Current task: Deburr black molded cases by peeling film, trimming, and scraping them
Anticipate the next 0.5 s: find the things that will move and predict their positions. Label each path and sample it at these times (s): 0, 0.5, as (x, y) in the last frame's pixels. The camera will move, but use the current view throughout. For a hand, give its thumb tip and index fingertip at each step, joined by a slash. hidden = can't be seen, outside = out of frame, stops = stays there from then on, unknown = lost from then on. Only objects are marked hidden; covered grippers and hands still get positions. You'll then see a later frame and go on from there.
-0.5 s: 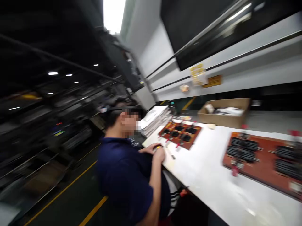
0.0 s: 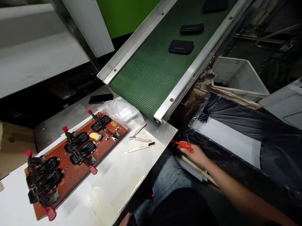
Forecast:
orange-red air blow gun: (184, 146) (174, 146)
right hand: (183, 148)/(181, 144) (173, 156)/(176, 157)

